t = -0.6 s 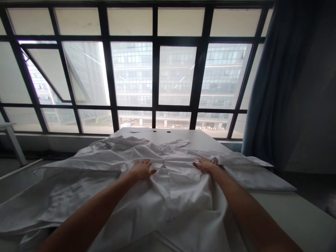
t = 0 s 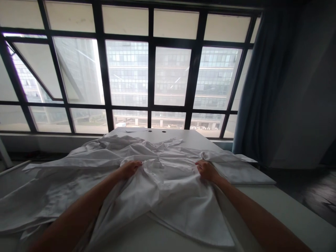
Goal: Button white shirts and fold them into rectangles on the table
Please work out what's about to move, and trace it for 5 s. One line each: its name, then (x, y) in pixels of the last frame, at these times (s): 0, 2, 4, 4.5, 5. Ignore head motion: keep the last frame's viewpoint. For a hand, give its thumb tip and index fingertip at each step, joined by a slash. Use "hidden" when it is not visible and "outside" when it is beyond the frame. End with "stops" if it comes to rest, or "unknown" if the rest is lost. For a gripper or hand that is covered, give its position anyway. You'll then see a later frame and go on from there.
white button-up shirt: (168, 188) (172, 207) (168, 208) (167, 212) (168, 211)
left hand: (138, 167)/(143, 165) (102, 188)/(115, 188) unknown
right hand: (198, 166)/(195, 164) (234, 158)/(225, 176) (163, 182)/(168, 184) (166, 183)/(167, 185) (165, 185)/(166, 187)

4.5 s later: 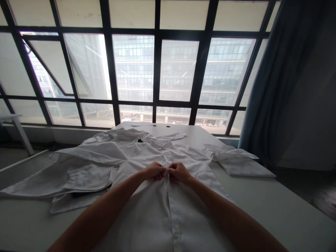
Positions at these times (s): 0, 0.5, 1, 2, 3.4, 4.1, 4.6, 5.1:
right hand: (168, 170)/(168, 171) (166, 171)/(167, 173) (166, 171)/(167, 173) (168, 169)/(168, 173) (170, 174)/(170, 177) (169, 174)/(169, 176) (169, 174)/(170, 177) (170, 177)/(170, 176)

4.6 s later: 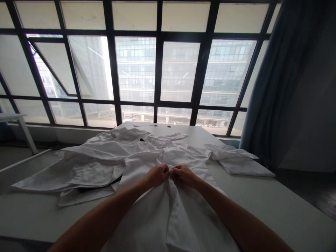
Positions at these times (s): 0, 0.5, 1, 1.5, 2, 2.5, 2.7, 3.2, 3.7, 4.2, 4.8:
white button-up shirt: (171, 193) (171, 192) (170, 192) (170, 192) (170, 193) (171, 193) (170, 192) (169, 193) (166, 180) (165, 170) (164, 167)
left hand: (169, 172)/(168, 174) (168, 172)/(169, 174) (167, 171)/(169, 175) (170, 169)/(169, 175) (171, 172)/(166, 177) (169, 173)/(168, 173) (167, 178)/(169, 171) (164, 188)/(165, 179) (151, 161)/(151, 156) (158, 145)/(161, 143) (159, 142)/(156, 140)
right hand: (171, 171)/(171, 174) (172, 174)/(172, 173) (167, 173)/(171, 174) (168, 173)/(170, 174) (168, 174)/(171, 174) (171, 171)/(172, 174) (177, 174)/(177, 166) (182, 186)/(180, 171) (179, 161)/(181, 158) (169, 146)/(167, 143) (167, 144)/(172, 142)

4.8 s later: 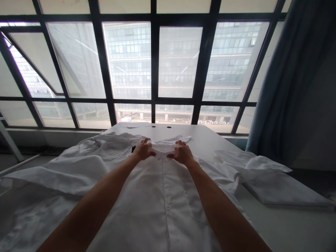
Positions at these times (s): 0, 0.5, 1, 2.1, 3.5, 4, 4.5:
white button-up shirt: (164, 195) (164, 194) (166, 195) (163, 204) (163, 204) hidden hidden
left hand: (156, 154)/(153, 150) (154, 152)/(153, 143) (134, 153)/(132, 153) (153, 173)/(150, 163) (170, 197)/(170, 180) unknown
right hand: (168, 156)/(174, 152) (173, 156)/(175, 146) (190, 156)/(191, 156) (175, 166)/(179, 159) (175, 169)/(178, 160) (182, 181)/(185, 172) (183, 182)/(185, 173)

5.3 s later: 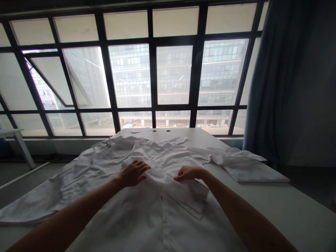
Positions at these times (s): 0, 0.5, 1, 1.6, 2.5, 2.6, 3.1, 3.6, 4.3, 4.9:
white button-up shirt: (161, 193) (162, 194) (162, 195) (164, 198) (162, 205) (163, 205) (162, 197) (163, 193) (162, 193) (162, 184)
left hand: (146, 175)/(150, 170) (134, 170)/(137, 171) (147, 175)/(147, 176) (173, 203)/(175, 204) (176, 217)/(175, 207) (179, 220)/(178, 208) (174, 176)/(175, 176) (175, 172)/(173, 172) (150, 168)/(148, 162) (145, 155)/(144, 149)
right hand: (173, 180)/(183, 182) (187, 186)/(187, 182) (190, 189)/(187, 183) (188, 187)/(188, 187) (188, 189)/(190, 185) (190, 194)/(190, 186) (200, 207)/(191, 188) (202, 208)/(196, 191) (188, 209)/(188, 181) (180, 193)/(179, 173)

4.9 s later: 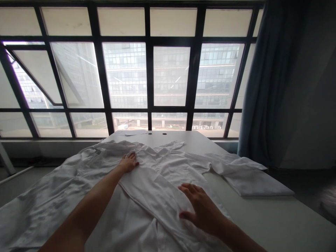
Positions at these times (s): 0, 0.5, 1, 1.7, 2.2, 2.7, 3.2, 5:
white button-up shirt: (157, 199) (158, 198) (158, 198) (158, 198) (158, 198) (158, 198) (158, 198) (160, 208)
left hand: (138, 163)/(138, 156) (138, 157)/(136, 153) (136, 159)/(135, 155) (151, 186)/(153, 176) (136, 164)/(134, 157) (136, 161)/(134, 155) (145, 165)/(143, 160) (131, 179)/(132, 173)
right hand: (178, 217)/(177, 189) (171, 232)/(162, 205) (169, 238)/(161, 206) (168, 237)/(161, 207) (169, 234)/(161, 206) (170, 235)/(162, 207) (168, 229)/(166, 198) (202, 161)/(211, 159)

